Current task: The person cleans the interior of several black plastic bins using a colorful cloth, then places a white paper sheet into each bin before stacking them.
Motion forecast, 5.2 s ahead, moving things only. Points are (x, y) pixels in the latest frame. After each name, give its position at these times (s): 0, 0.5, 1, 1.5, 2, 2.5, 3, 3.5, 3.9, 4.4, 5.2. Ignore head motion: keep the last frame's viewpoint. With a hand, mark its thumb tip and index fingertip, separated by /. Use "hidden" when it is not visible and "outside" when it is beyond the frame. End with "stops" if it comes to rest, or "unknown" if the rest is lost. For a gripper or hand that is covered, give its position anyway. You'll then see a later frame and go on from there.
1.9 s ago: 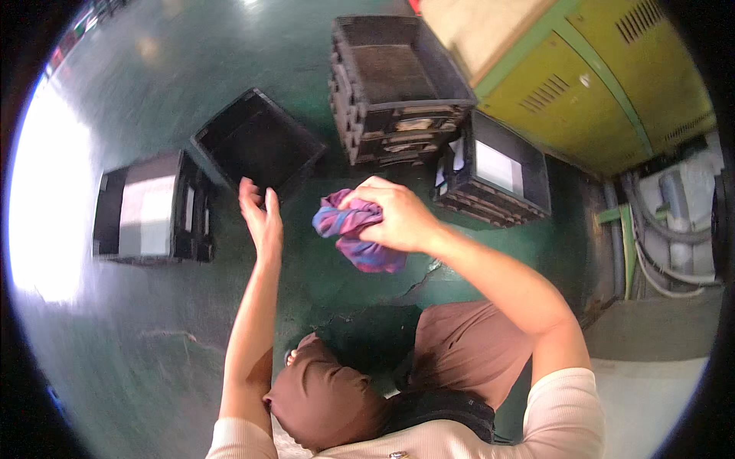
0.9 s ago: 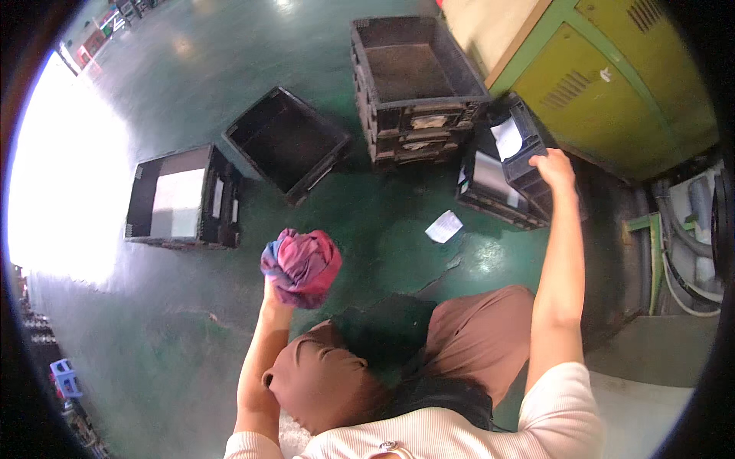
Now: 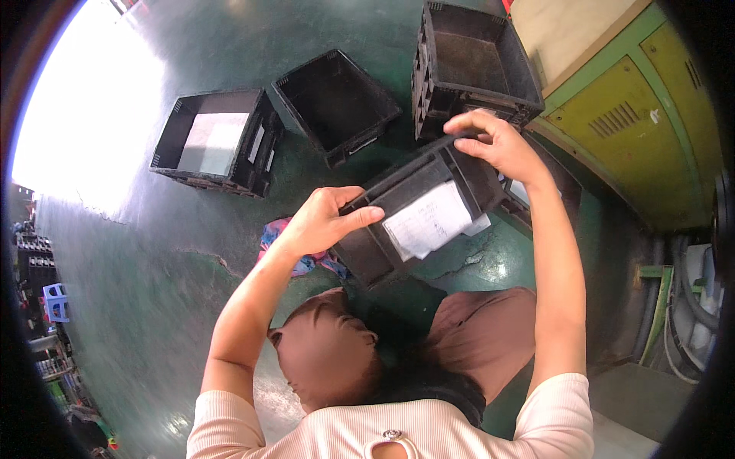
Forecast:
pink and blue cloth: (293, 250) (293, 250) (293, 250) (293, 250) (293, 250) (293, 250) (293, 250) (293, 250) (294, 253) (226, 244) (203, 250)
black plastic bin: (416, 212) (387, 169) (397, 156) (426, 211) (403, 239) (400, 235) (403, 237) (414, 232) (396, 240) (390, 230) (366, 217)
large white paper sheet: hidden hidden hidden (409, 215) (398, 243) (398, 248) (505, 171) (553, 204) (543, 197) stops
small white paper label: (427, 220) (403, 180) (407, 186) (450, 231) (471, 254) stops
left hand: (382, 212)/(367, 213) (364, 182)/(351, 195) (367, 172)/(348, 189) (394, 265)/(376, 240) (363, 311)/(362, 300) (362, 313)/(363, 300) (358, 315)/(362, 302) (365, 308)/(373, 290) (290, 261)/(292, 248) (209, 252)/(208, 248) (183, 264)/(174, 255)
right hand: (459, 145)/(457, 138) (429, 157)/(423, 148) (438, 169)/(442, 160) (518, 209)/(520, 199) (438, 222)/(438, 217) (430, 220)/(436, 212) (571, 181)/(572, 163) (574, 231)/(575, 235) (459, 256)/(446, 253) (400, 184)/(418, 197) (377, 252)/(374, 230)

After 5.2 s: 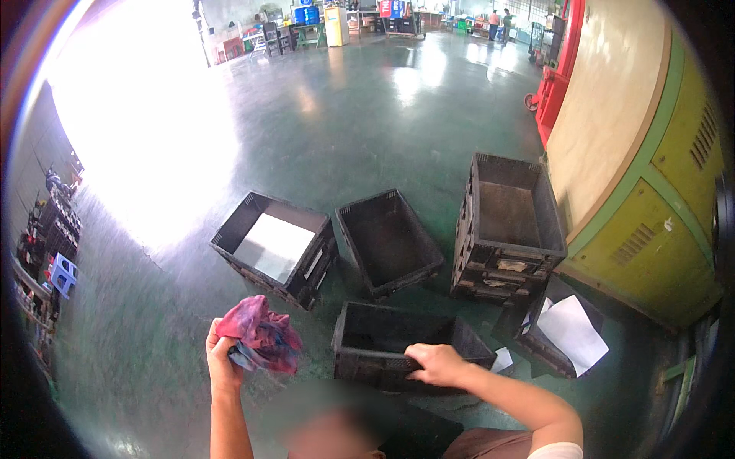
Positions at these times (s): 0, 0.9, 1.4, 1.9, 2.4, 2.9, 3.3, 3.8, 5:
pink and blue cloth: (260, 335) (408, 344) (424, 335) (400, 337) (446, 349) (404, 360) (429, 354) (401, 339) (345, 333)
left hand: (236, 339)/(231, 328) (352, 334)/(336, 314) (349, 330)/(335, 312) (359, 326)/(350, 314) (360, 324)/(350, 315) (360, 324)/(350, 314) (359, 324)/(350, 316) (355, 319)/(352, 311) (348, 328)/(357, 324)
right hand: (410, 377)/(412, 358) (424, 367)/(432, 333) (435, 336)/(426, 328) (381, 348)/(371, 332) (458, 344)/(455, 339) (381, 384)/(374, 378) (425, 375)/(416, 375) (376, 326)/(372, 323) (355, 341)/(347, 333)

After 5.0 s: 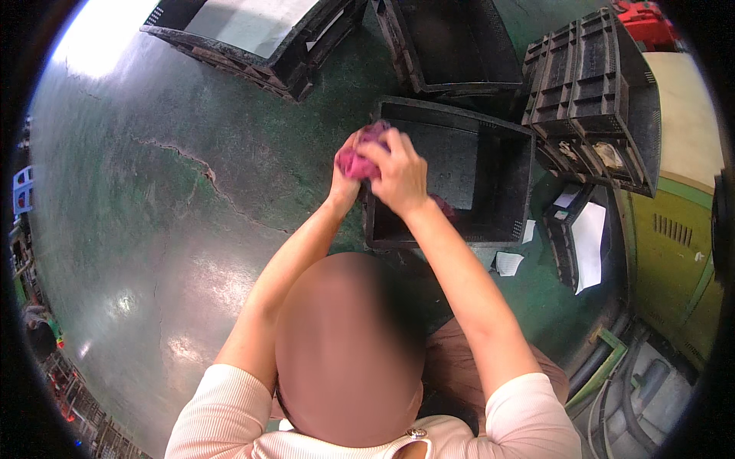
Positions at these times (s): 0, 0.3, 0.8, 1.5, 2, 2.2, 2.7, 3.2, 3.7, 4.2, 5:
pink and blue cloth: (364, 155) (361, 86) (500, 151) (444, 239) (471, 195) (489, 190) (493, 179) (406, 152) (411, 156) (468, 229) (510, 228)
black plastic bin: (450, 172) (450, 193) (452, 200) (448, 202) (452, 198) (448, 197) (451, 184) (461, 181) (465, 190) (469, 196) (412, 179)
left hand: (357, 139)/(372, 133) (363, 148)/(358, 139) (366, 160)/(342, 152) (370, 153)/(340, 154) (386, 159)/(355, 143) (377, 158)/(346, 142) (380, 158)/(353, 146) (380, 160)/(358, 149) (391, 156)/(373, 144) (399, 155)/(366, 138) (323, 176)/(297, 173)
right hand: (373, 164)/(363, 152) (373, 91)/(369, 83) (519, 155)/(517, 137) (429, 269)/(437, 249) (491, 177)/(488, 173) (499, 202)/(498, 198) (500, 168)/(510, 156) (392, 140)/(389, 135) (387, 159)/(394, 149) (488, 243)/(488, 240) (524, 237)/(521, 227)

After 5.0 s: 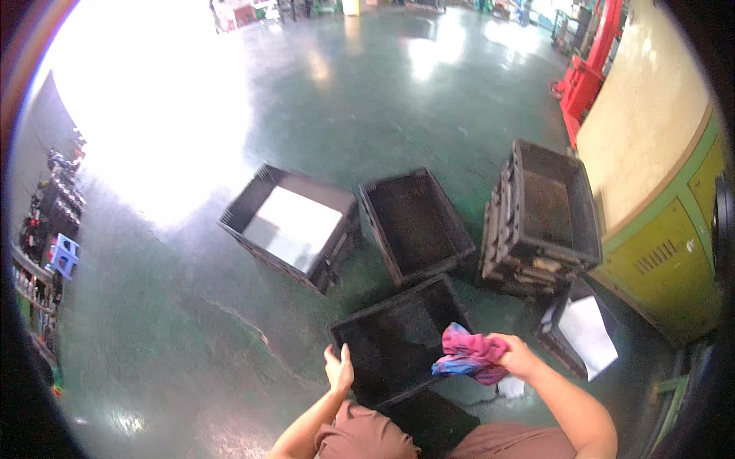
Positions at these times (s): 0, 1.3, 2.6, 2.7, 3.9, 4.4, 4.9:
pink and blue cloth: (471, 353) (509, 353) (414, 351) (416, 351) (419, 348) (414, 345) (425, 336)
black plastic bin: (402, 341) (414, 229) stops
black plastic bin: (572, 329) (572, 329) (572, 329) (572, 329) (572, 329) (578, 334) (585, 344)
large white paper sheet: (587, 334) (587, 334) (575, 332) (579, 333) (544, 223) (545, 213) (545, 213)
small white paper label: hidden hidden hidden hidden hidden (544, 320) (567, 331)
left hand: (345, 346)/(328, 345) (432, 323)/(437, 334) (399, 336)/(407, 327) (398, 335)/(406, 326) (399, 331)/(410, 326) (394, 329)/(401, 323) (400, 322)/(409, 312)
right hand: (484, 355)/(480, 350) (522, 368)/(515, 331) (588, 362)/(581, 374) (589, 363)/(581, 374) (588, 248)/(591, 236) (556, 363)/(561, 352) (609, 376)/(613, 364)

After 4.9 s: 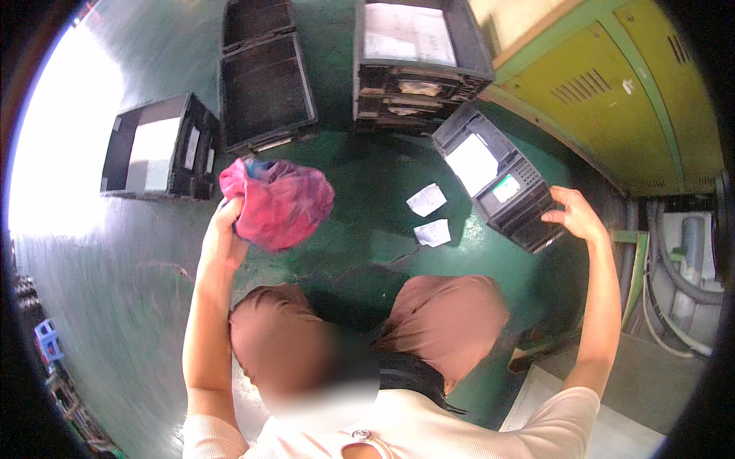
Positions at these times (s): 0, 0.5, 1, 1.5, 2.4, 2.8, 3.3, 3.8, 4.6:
pink and blue cloth: (279, 203) (203, 202) (288, 200) (296, 181) (294, 185) (297, 183) (301, 177) (309, 169) (283, 199)
black plastic bin: (500, 178) (335, 267) (365, 216) (355, 199) (351, 193) (355, 195) (357, 197) (364, 192) (339, 243)
small white paper label: (471, 163) (302, 286) (373, 227) (364, 205) (362, 199) (363, 202) (359, 210) (420, 226) hidden
left hand: (243, 197)/(254, 183) (208, 200)/(209, 188) (307, 226)/(295, 199) (321, 203)/(301, 184) (322, 200)/(299, 186) (322, 199)/(300, 184) (329, 199)/(306, 177) (331, 195)/(308, 171) (294, 231)/(288, 203)
right hand: (543, 219)/(546, 205) (414, 239)/(393, 216) (400, 125)/(396, 118) (387, 176)/(383, 152) (384, 167)/(386, 155) (386, 171)/(385, 157) (394, 197)/(390, 192) (457, 229)/(464, 224) (406, 198)/(386, 171)

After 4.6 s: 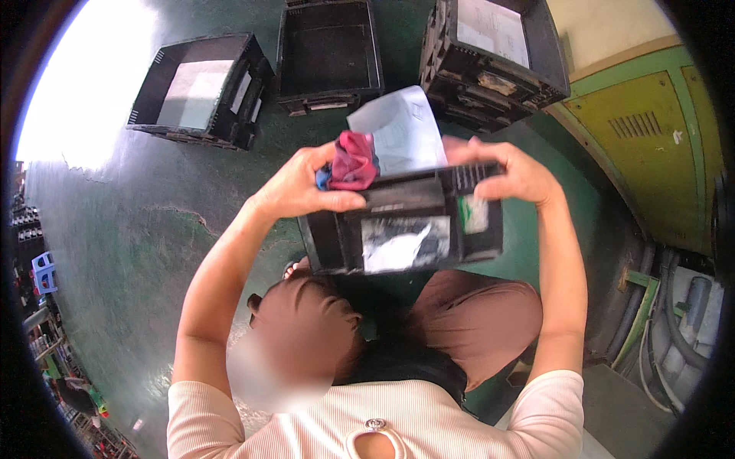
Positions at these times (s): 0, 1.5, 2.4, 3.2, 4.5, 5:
pink and blue cloth: (350, 162) (223, 231) (227, 226) (247, 211) (189, 224) (232, 152)
black plastic bin: (402, 220) (344, 175) (344, 175) (351, 178) (370, 192) (344, 176)
large white paper sheet: (400, 129) (428, 128) (566, 23) outside stops
left hand: (358, 198)/(352, 167) (181, 231)/(184, 219) (190, 221)/(191, 204) (206, 212)/(210, 212) (144, 226)/(148, 215) (184, 146)/(187, 132)
right hand: (483, 188)/(463, 156) (424, 132)/(431, 125) (609, 56)/(608, 55) (413, 222)/(410, 207) (422, 181)/(425, 184) (409, 213)/(405, 206)

